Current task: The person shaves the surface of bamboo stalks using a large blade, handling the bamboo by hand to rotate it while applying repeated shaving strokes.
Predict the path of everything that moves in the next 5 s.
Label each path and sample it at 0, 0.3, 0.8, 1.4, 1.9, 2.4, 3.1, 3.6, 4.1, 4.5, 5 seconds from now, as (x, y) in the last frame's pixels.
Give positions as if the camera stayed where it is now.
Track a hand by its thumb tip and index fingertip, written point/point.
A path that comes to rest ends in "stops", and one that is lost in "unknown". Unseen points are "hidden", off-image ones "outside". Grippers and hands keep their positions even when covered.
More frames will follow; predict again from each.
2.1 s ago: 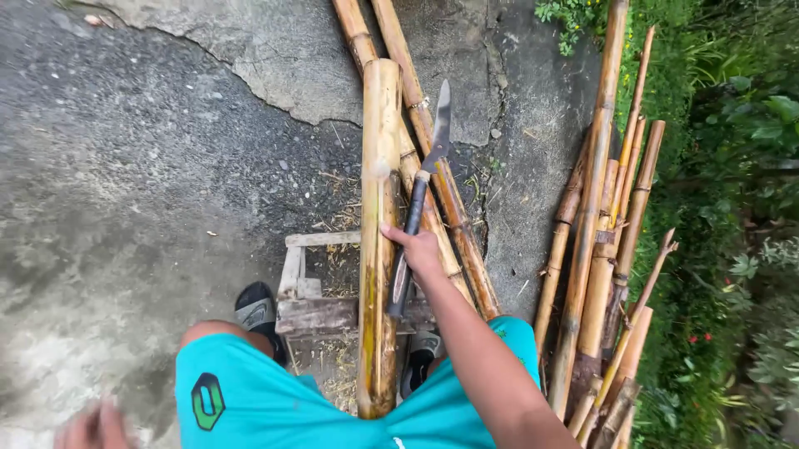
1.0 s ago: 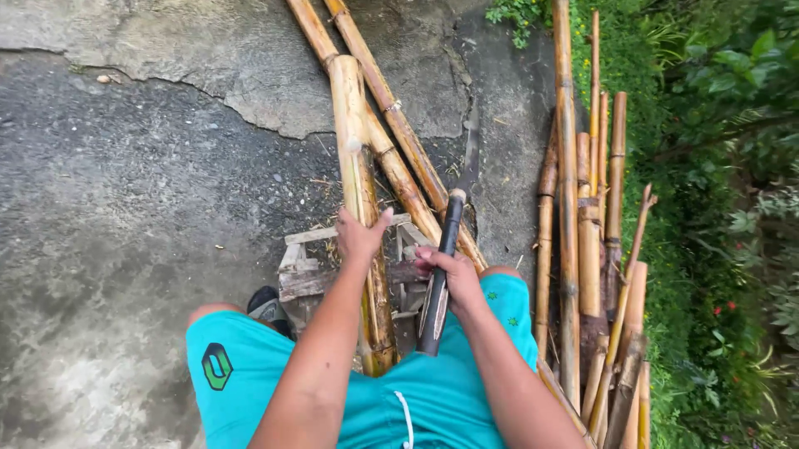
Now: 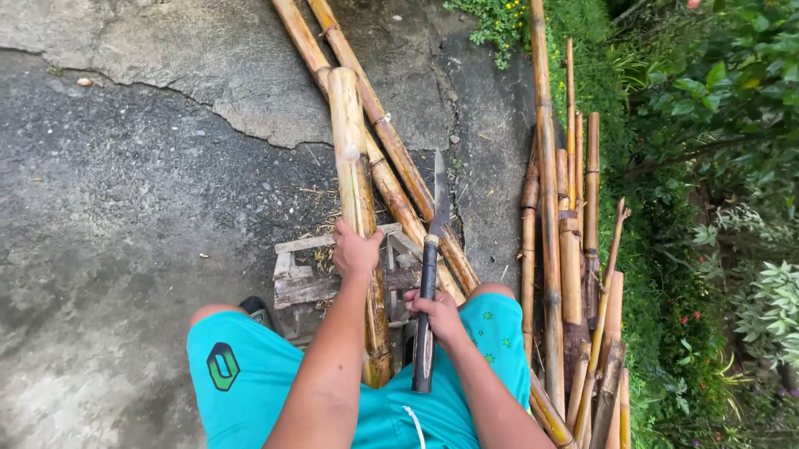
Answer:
long black-handled machete: (431, 249) (422, 244) (415, 242) (419, 254) (429, 224) (421, 223) (427, 225) (420, 227) (421, 223) (439, 220) (436, 210)
left hand: (381, 230)/(342, 225) (385, 227)/(344, 219) (386, 230)/(347, 223) (381, 233)/(340, 225) (384, 240)/(341, 232) (387, 235)/(343, 224) (384, 228)/(339, 217) (387, 230)/(345, 221) (364, 190)/(361, 204) (465, 258)/(430, 237) (446, 240)/(422, 227)
right hand: (413, 305)/(407, 299) (408, 296)/(401, 292) (405, 296)/(400, 291) (406, 307)/(400, 301) (416, 280)/(409, 274) (417, 282)/(410, 278) (420, 277)/(415, 275) (413, 283)/(408, 280) (410, 277)/(406, 275) (413, 277)/(414, 261) (400, 280)/(415, 248)

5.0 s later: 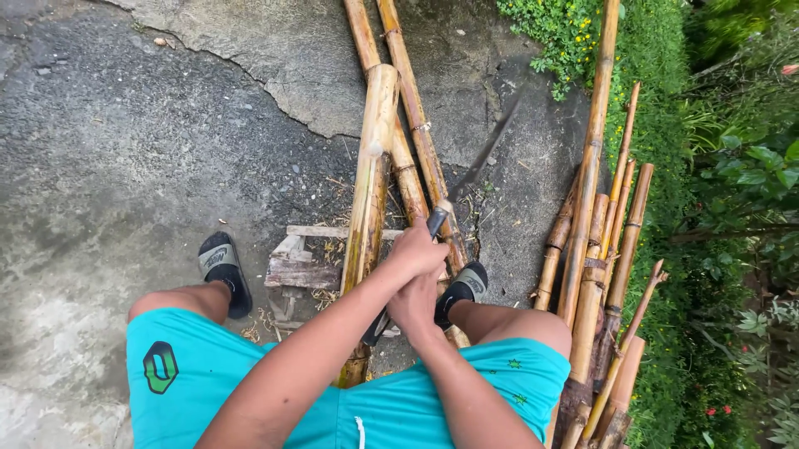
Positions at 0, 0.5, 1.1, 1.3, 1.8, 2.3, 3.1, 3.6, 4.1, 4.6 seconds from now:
long black-handled machete: (439, 215) (340, 179) (303, 179) (309, 161) (308, 157) (313, 164) (305, 191) (300, 209) (294, 227) (285, 249)
left hand: (442, 247)/(422, 230) (363, 179)/(319, 214) (323, 176)/(281, 195) (326, 162)/(286, 168) (327, 159)/(293, 166) (328, 165)/(304, 169) (319, 191)/(297, 197) (315, 210)/(293, 210) (309, 229)/(288, 224) (299, 251)/(278, 232)
right hand: (387, 275)/(409, 246) (436, 240)/(448, 230) (410, 139)/(419, 159) (414, 137)/(421, 158) (407, 132)/(415, 156) (406, 130)/(416, 153) (399, 162)/(410, 185) (395, 180)/(404, 203) (392, 203)/(399, 226) (382, 224)/(392, 244)

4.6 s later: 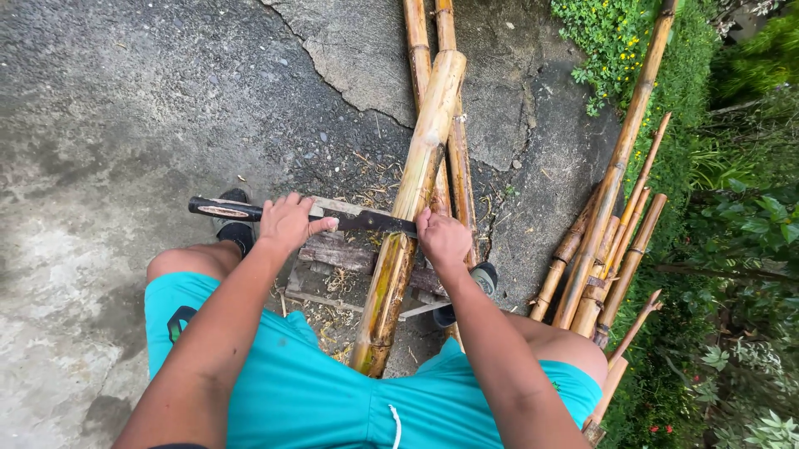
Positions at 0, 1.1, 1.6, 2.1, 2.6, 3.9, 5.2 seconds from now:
long black-handled machete: (321, 221) (309, 277) (302, 304) (303, 312) (306, 307) (353, 139) (321, 244)
left hand: (335, 225)/(311, 203) (327, 280)/(291, 260) (317, 309)/(289, 297) (319, 321)/(292, 308) (321, 311)/(293, 299) (370, 145)/(336, 140) (338, 247)/(306, 237)
right hand: (426, 209)/(431, 230) (417, 265)/(422, 284) (403, 302)/(412, 317) (399, 321)/(409, 335) (403, 308)/(413, 323) (456, 130)/(462, 153) (425, 235)/(430, 254)

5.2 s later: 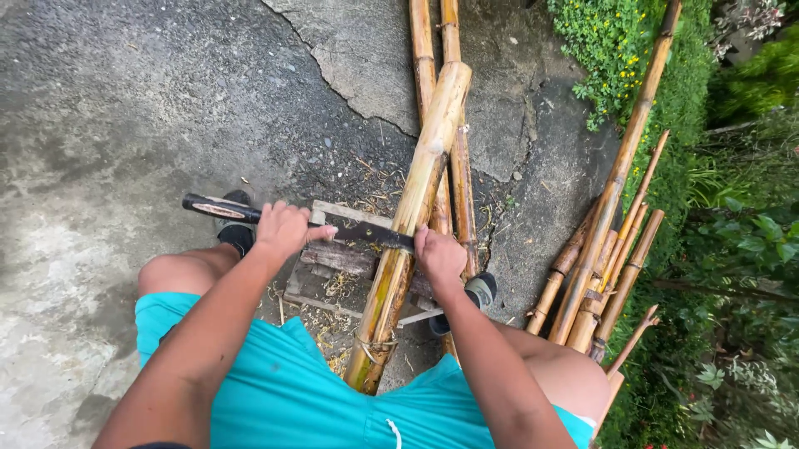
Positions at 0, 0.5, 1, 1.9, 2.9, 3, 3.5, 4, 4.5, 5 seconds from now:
long black-handled machete: (317, 229) (305, 262) (308, 274) (357, 131) (340, 173) (336, 183) (322, 226) (309, 284) (307, 296) (304, 298)
left hand: (334, 234)/(301, 223) (318, 266)/(288, 255) (321, 279)/(290, 268) (375, 142)/(337, 132) (357, 182)/(325, 169) (353, 192)/(320, 183) (337, 236)/(307, 220) (319, 295)/(291, 277) (317, 307)/(291, 287) (316, 309)/(287, 292)
right hand: (423, 225)/(427, 245) (409, 259)/(414, 275) (415, 271)/(418, 291) (460, 132)/(459, 157) (445, 164)/(444, 188) (443, 172)/(442, 197) (430, 219)/(429, 243) (411, 291)/(412, 309) (408, 301)/(410, 325) (409, 301)/(411, 325)

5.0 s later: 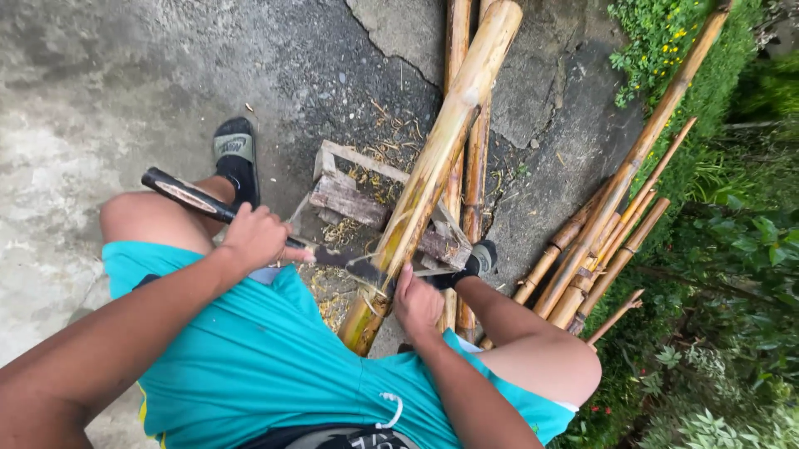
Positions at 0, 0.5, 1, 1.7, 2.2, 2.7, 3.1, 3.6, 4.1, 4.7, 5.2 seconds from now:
long black-handled machete: (295, 247) (294, 236) (302, 244) (302, 239) (300, 227) (356, 139) (378, 83) (375, 82) (352, 135) (380, 71) (350, 132)
left hand: (307, 261)/(277, 238) (306, 252)/(272, 233) (312, 257)/(283, 240) (315, 251)/(283, 236) (312, 241)/(283, 218) (373, 155)/(337, 134) (395, 97)/(359, 88) (392, 97)/(355, 86) (368, 150)/(344, 128) (399, 86)/(364, 72) (366, 148)/(333, 132)
right hand: (407, 265)/(405, 289) (407, 259)/(406, 282) (410, 259)/(407, 282) (412, 261)/(409, 287) (410, 247)/(409, 268) (476, 150)/(475, 176) (500, 83)/(496, 114) (497, 82)/(493, 113) (471, 142)/(467, 170) (503, 76)/(500, 108) (468, 151)/(463, 181)

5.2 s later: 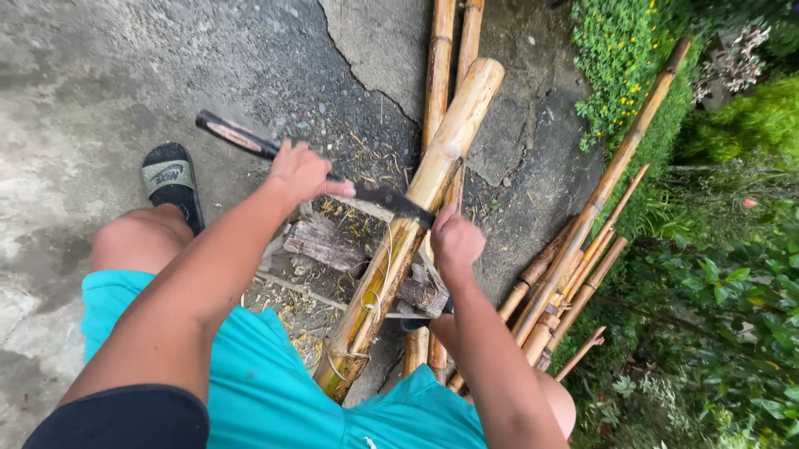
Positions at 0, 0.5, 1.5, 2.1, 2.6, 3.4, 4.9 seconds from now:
long black-handled machete: (335, 182) (353, 158) (331, 192) (348, 165) (335, 191) (333, 193) (324, 207)
left hand: (351, 200)/(317, 180) (370, 173)/(329, 162) (345, 207)/(313, 188) (366, 179)/(334, 159) (348, 209)/(320, 186) (350, 211)/(320, 191) (343, 219)/(317, 196)
right hand: (451, 206)/(446, 233) (469, 171)/(462, 199) (446, 213)/(441, 238) (466, 174)/(461, 201) (446, 211)/(440, 236) (449, 209)/(444, 236) (441, 213)/(437, 238)

